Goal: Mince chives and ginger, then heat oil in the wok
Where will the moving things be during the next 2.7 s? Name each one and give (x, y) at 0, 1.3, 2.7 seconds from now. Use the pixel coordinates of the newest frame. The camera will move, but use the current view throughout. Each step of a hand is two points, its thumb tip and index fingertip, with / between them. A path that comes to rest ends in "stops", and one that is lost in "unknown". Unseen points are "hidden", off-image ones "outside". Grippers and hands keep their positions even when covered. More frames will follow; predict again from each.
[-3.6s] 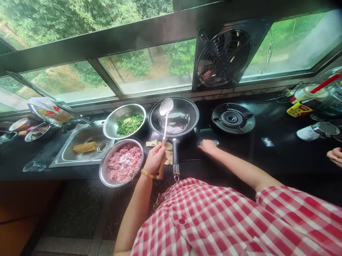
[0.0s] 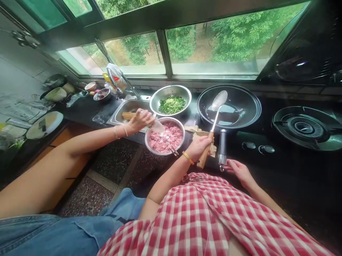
metal spatula with wooden handle: (213, 128) (207, 130) (219, 129)
left hand: (215, 138)/(216, 140) (208, 142)/(211, 140) (223, 142)/(219, 139)
right hand: (228, 160)/(225, 161) (228, 153)/(219, 153) (240, 152)/(236, 151)

